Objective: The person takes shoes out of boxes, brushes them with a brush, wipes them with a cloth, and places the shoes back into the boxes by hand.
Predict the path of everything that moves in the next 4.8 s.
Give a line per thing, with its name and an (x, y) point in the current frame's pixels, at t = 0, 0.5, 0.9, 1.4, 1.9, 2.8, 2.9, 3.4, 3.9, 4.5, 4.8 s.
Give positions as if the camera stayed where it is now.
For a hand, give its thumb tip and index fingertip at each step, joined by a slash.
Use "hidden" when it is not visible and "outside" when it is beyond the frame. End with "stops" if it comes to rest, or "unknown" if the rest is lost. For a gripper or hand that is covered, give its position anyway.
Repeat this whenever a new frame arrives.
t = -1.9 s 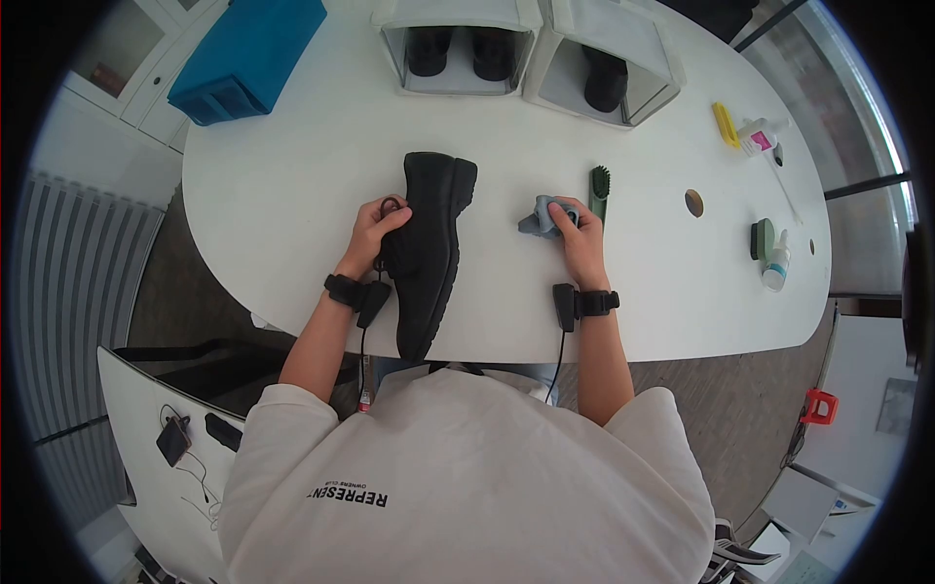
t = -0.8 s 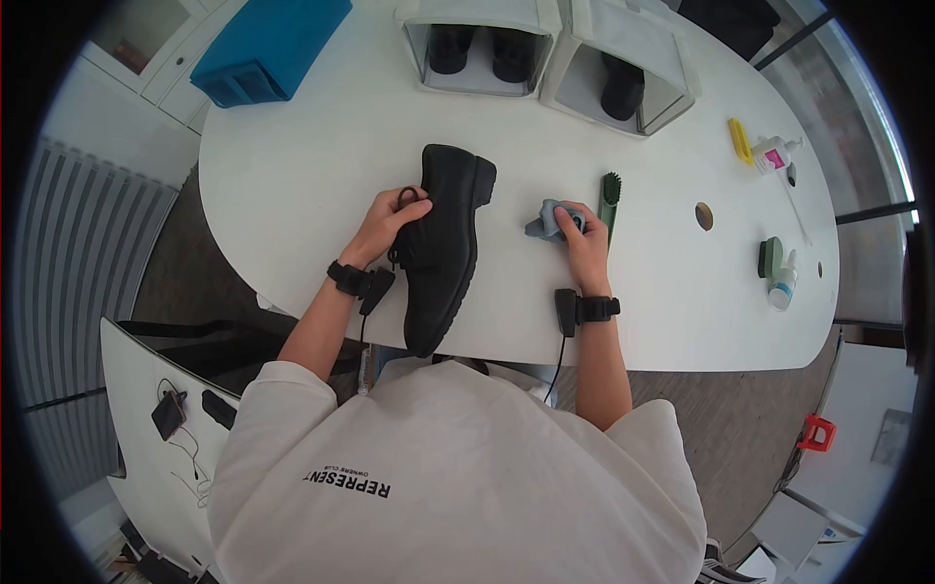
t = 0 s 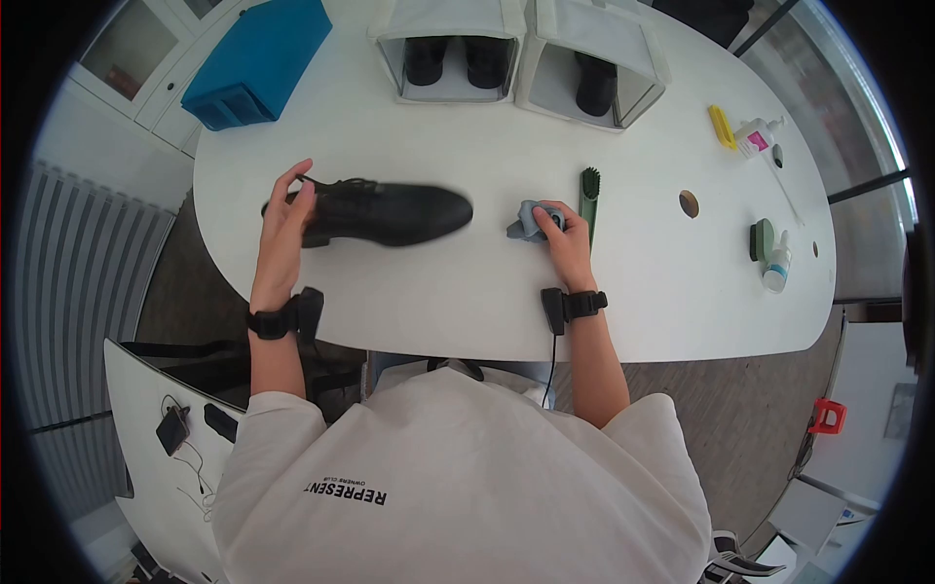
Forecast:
matte black leather shoe: (374, 213) (394, 191) (401, 202) (568, 150) (573, 95) (547, 70) (555, 75) stops
glossy black leather shoe: (486, 63) (486, 63) (486, 63) (486, 63) (486, 63) (486, 63) (486, 63) (489, 63) (481, 74) (399, 118) (331, 144)
blue-gray cloth: (532, 222) (596, 223) (638, 233) stops
left hand: (308, 186)/(313, 168) (370, 270)/(372, 214) (385, 281)/(368, 252) (558, 209)/(540, 183) (592, 128)/(570, 108) (575, 92)/(574, 65) (573, 104)/(580, 83) (483, 73)/(480, 47) (460, 77)/(465, 56) (371, 115)/(365, 79) (293, 120)/(292, 81)
right hand: (537, 209)/(535, 209) (603, 212)/(601, 206) (641, 246)/(660, 230) (662, 251)/(662, 244) (664, 251)/(661, 243) (662, 255)/(657, 250) stops

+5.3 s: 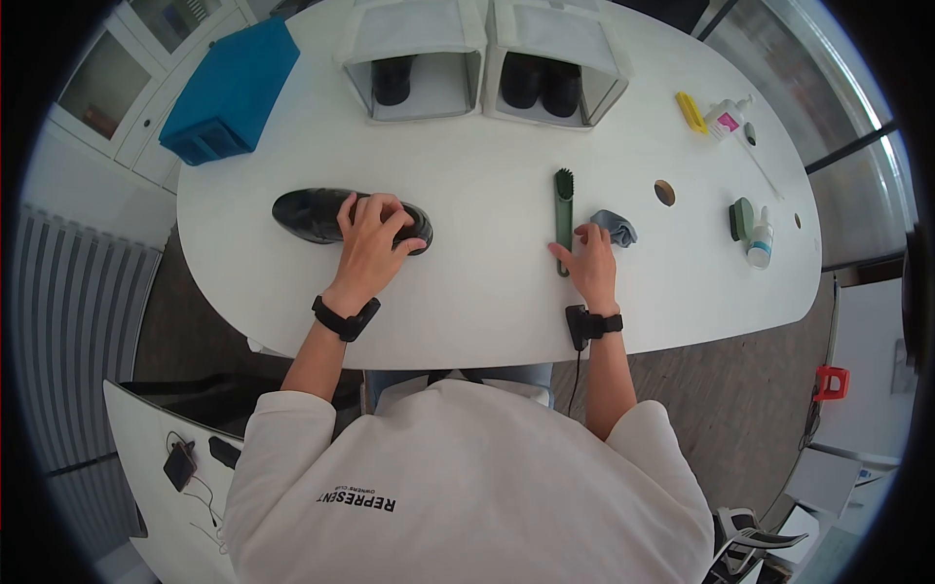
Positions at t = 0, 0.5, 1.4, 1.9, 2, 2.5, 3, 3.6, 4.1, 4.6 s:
glossy black leather shoe: (351, 219) (345, 206) (359, 214) (366, 210) (369, 207) (375, 208) (375, 219) (375, 220) (383, 224) (390, 243)
green long-handled brush: (564, 219) (523, 208) (456, 261) (458, 264) (462, 265) (483, 235) (477, 225) (466, 274) (468, 266) (463, 264)
left hand: (418, 244)/(404, 231) (370, 193)/(371, 205) (380, 181)/(402, 215) (366, 163)/(391, 212) (363, 159)/(402, 207) (355, 159)/(397, 210) (341, 172)/(377, 224) (307, 187)/(338, 233) (313, 199)/(335, 242) (329, 208)/(353, 259)
right hand: (563, 244)/(581, 236) (550, 239)/(548, 233) (478, 272)/(483, 272) (484, 275)/(487, 270) (490, 279)/(494, 273) (501, 264)/(502, 264) (502, 250)/(496, 253) (493, 277)/(494, 291) (485, 289)/(483, 297) (489, 276)/(486, 294)

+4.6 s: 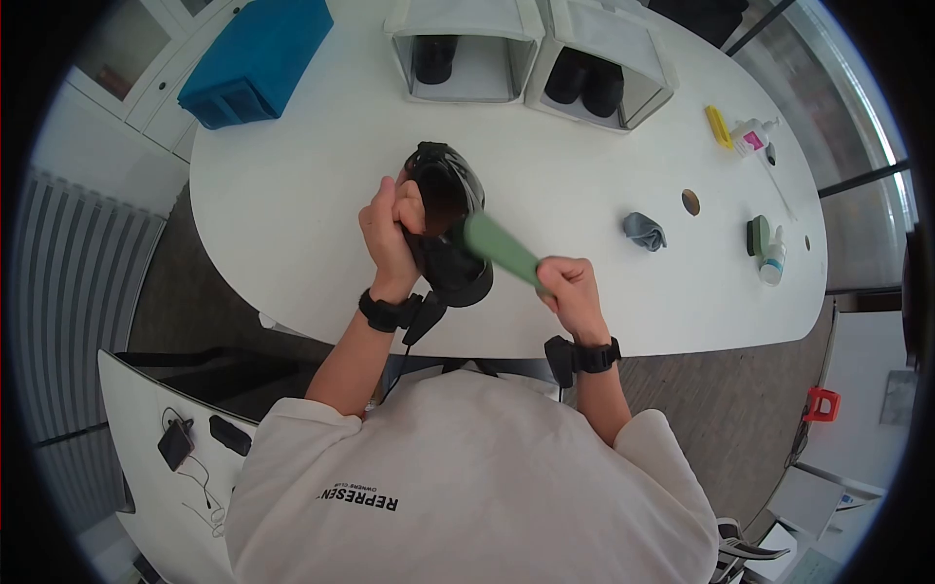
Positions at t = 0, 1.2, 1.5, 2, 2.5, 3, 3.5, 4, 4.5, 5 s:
glossy black leather shoe: (446, 223) (434, 212) (449, 224) (455, 221) (457, 218) (467, 220) (460, 222) (452, 216) (439, 216) (435, 215)
green long-handled brush: (508, 253) (512, 248) (478, 266) (500, 250) (463, 247) (485, 249) (493, 228) (473, 265) (487, 252) (493, 241)
left hand: (381, 180)/(399, 237) (360, 190)/(378, 237) (368, 195)/(384, 247) (379, 198)/(398, 248) (386, 230)/(412, 264) (449, 298)/(441, 281) (442, 291)/(436, 268) (421, 266)/(421, 256) (388, 240)/(406, 235) (388, 240)/(399, 233)
right hand: (535, 267)/(528, 284) (536, 262)/(527, 286) (520, 268)/(511, 284) (532, 266)/(526, 282) (496, 258)/(491, 269) (512, 266)/(509, 274) (524, 245)/(514, 248) (506, 271)/(503, 279) (526, 259)/(521, 266) (519, 261)/(517, 271)

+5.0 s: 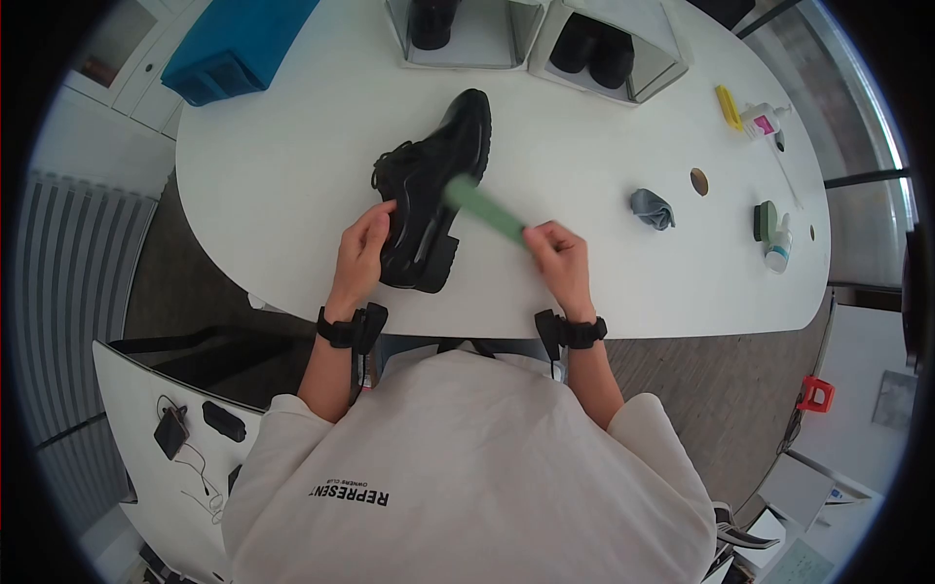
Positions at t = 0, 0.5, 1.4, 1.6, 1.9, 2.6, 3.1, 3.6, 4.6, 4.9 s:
glossy black leather shoe: (431, 187) (422, 185) (419, 185) (419, 185) (419, 186) (443, 189) (469, 198) (459, 190) (454, 174) (452, 169)
green long-handled brush: (494, 215) (480, 237) (495, 210) (481, 235) (490, 223) (504, 178) (549, 179) (565, 197) (561, 189) (569, 193)
left hand: (380, 214)/(393, 206) (376, 213)/(387, 203) (383, 216)/(391, 214) (382, 218)/(393, 226) (384, 217)/(395, 228) (423, 235)/(415, 233) (444, 248)/(435, 234) (400, 219)/(421, 193) (437, 150)/(421, 165) (432, 146)/(415, 160)
right hand: (522, 236)/(519, 247) (520, 244)/(517, 252) (523, 239)/(517, 226) (522, 244)/(516, 233) (528, 237)/(523, 218) (538, 211)/(530, 202) (571, 214)/(562, 206) (581, 230)/(574, 221) (583, 224)/(577, 216) (585, 232)/(578, 225)

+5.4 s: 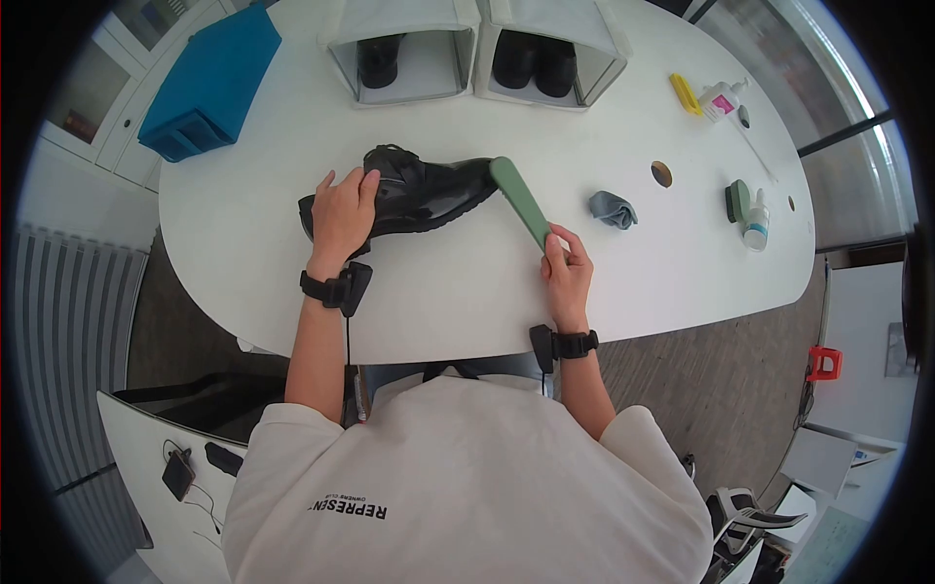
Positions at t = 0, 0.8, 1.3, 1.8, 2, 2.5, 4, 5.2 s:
glossy black leather shoe: (400, 194) (400, 183) (411, 206) (417, 223) (416, 223) (419, 220) (465, 205) (450, 225)
green long-handled brush: (524, 206) (533, 198) (527, 203) (517, 229) (511, 234) (501, 234) (547, 223) (525, 167)
left hand: (377, 174)/(367, 179) (366, 159)/(356, 179) (386, 199)/(374, 191) (409, 231)/(394, 219) (411, 235)/(397, 223) (400, 220)/(397, 211) (393, 218)/(414, 209) (403, 223)/(434, 226)
right hand: (546, 241)/(542, 232) (558, 229)/(551, 221) (553, 231)/(545, 226) (551, 251)/(543, 247) (546, 253)/(539, 249) (545, 254)/(536, 248) (545, 268)/(519, 251) (547, 196)/(528, 192)

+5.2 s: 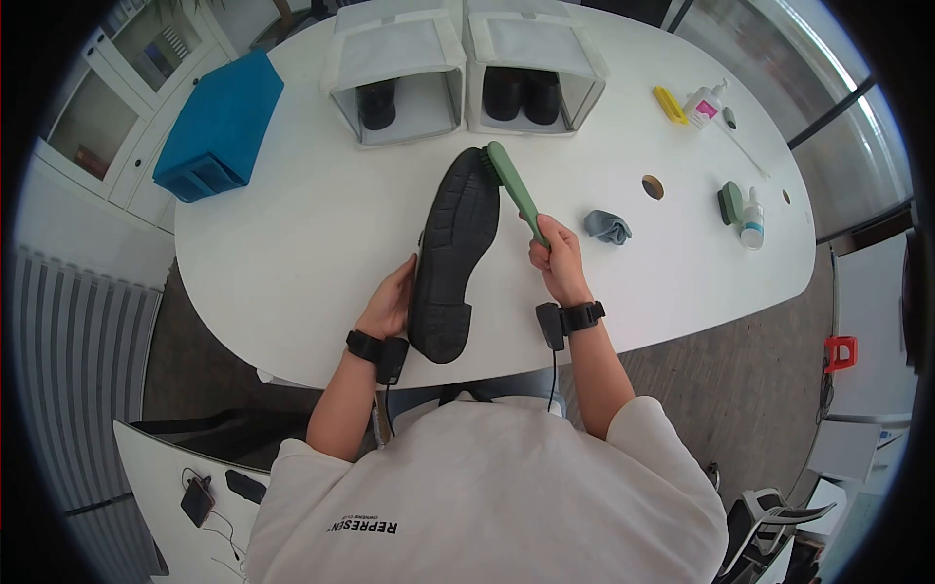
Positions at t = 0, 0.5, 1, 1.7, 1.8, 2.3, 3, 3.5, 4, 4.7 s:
green long-handled brush: (519, 194) (516, 195) (510, 204) (505, 207) (510, 197) (505, 203) (501, 209) (475, 208) (506, 203) (512, 203)
right hand: (541, 220)/(523, 218) (542, 215)/(527, 208) (540, 223)/(522, 215) (535, 226)/(521, 218) (541, 221)/(526, 214) (539, 224)/(525, 218) (536, 226)/(522, 220) (515, 222)/(501, 218) (537, 224)/(524, 218) (541, 227)/(529, 221)

